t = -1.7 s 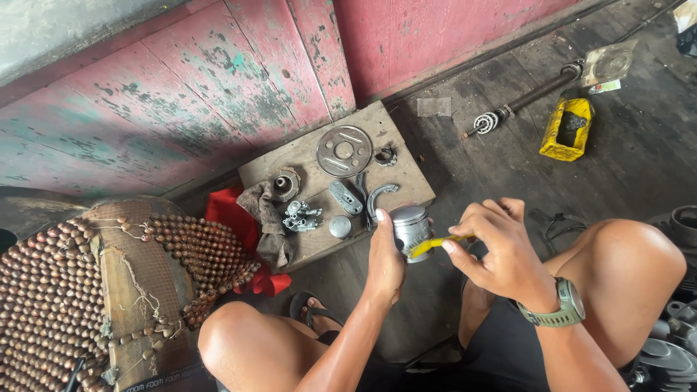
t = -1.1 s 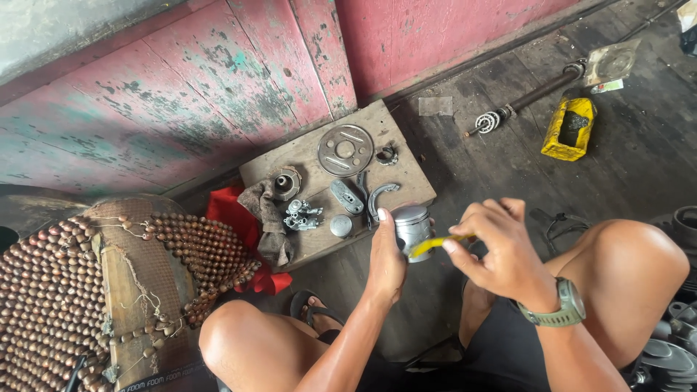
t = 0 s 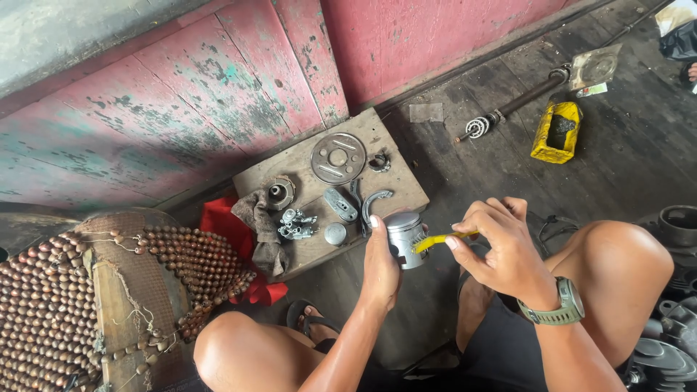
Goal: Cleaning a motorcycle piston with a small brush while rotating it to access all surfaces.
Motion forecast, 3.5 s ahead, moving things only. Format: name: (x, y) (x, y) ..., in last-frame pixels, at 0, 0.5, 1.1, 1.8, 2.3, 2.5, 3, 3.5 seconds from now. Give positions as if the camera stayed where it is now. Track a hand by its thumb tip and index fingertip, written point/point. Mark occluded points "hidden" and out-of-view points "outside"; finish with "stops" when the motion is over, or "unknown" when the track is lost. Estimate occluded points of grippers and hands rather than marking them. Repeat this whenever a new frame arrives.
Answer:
small yellow brush: (448, 237) (451, 234) (449, 238) (447, 238) (448, 237) (447, 238) (449, 237) (436, 251)
right hand: (452, 237)/(458, 235) (454, 235)/(463, 234) (453, 239)/(460, 237) (453, 238)/(459, 237) (452, 238)/(458, 237) (452, 238)/(458, 237) (452, 239)/(460, 237) (441, 248)/(449, 244)

